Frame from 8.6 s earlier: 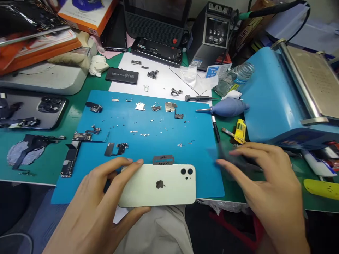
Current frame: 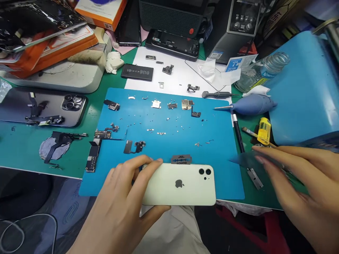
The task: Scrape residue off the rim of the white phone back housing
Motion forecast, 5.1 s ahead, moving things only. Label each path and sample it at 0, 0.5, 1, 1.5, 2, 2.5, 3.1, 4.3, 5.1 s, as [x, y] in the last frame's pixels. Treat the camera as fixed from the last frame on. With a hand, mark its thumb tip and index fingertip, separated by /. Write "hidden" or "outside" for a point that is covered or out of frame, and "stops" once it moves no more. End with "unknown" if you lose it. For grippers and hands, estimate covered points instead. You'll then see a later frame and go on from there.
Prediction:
white phone back housing: [176, 185] [176, 185] [177, 187] [176, 186] [176, 186] [191, 246] [237, 189] [220, 185] [230, 196]
double-edge razor blade: [181, 159] [181, 159] [185, 162] [184, 161] [184, 162] [212, 165] [225, 148] [214, 151] [216, 153]
clear plastic card: [249, 160] hidden hidden hidden hidden hidden hidden [298, 199] [298, 199]
left hand: [161, 192]/[159, 159] [166, 195]/[159, 160] [165, 194]/[159, 164] [168, 196]/[162, 163] [166, 192]/[161, 162] outside/[172, 178] unknown
right hand: [262, 161]/[259, 148] [198, 158]/[181, 142] [183, 171]/[179, 165] [180, 164]/[183, 168] [178, 165]/[183, 168] [201, 182]/[204, 172] [228, 161]/[220, 156] [214, 158]/[215, 160] [213, 159]/[218, 165]

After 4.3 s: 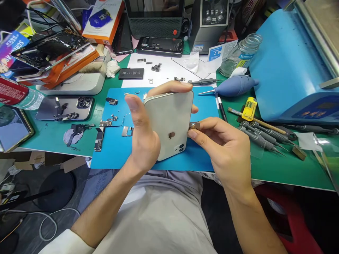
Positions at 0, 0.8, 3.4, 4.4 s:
left hand: [131, 79]/[194, 89] [106, 84]/[195, 92] [157, 103]/[194, 94] unknown

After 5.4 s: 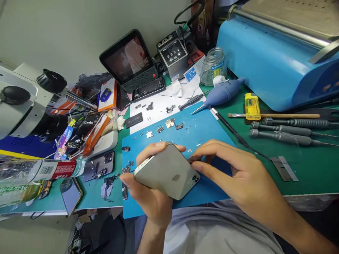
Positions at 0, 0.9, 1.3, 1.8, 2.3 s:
white phone back housing: [168, 172] [174, 177] [173, 180] [175, 179] [176, 179]
double-edge razor blade: [192, 160] [194, 165] stops
left hand: [107, 179]/[164, 146] [111, 190]/[168, 156] [89, 220]/[167, 162] unknown
right hand: [193, 157]/[191, 162] [196, 162]/[194, 170] [194, 162]/[195, 170] [203, 162]/[199, 175] [200, 162]/[197, 173]

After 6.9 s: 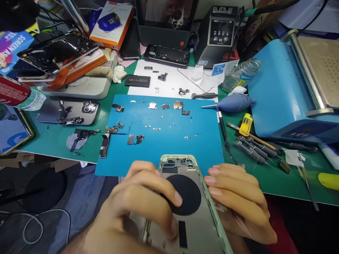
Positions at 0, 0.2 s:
right hand: [207, 181]/[205, 183] [198, 167]/[198, 169]

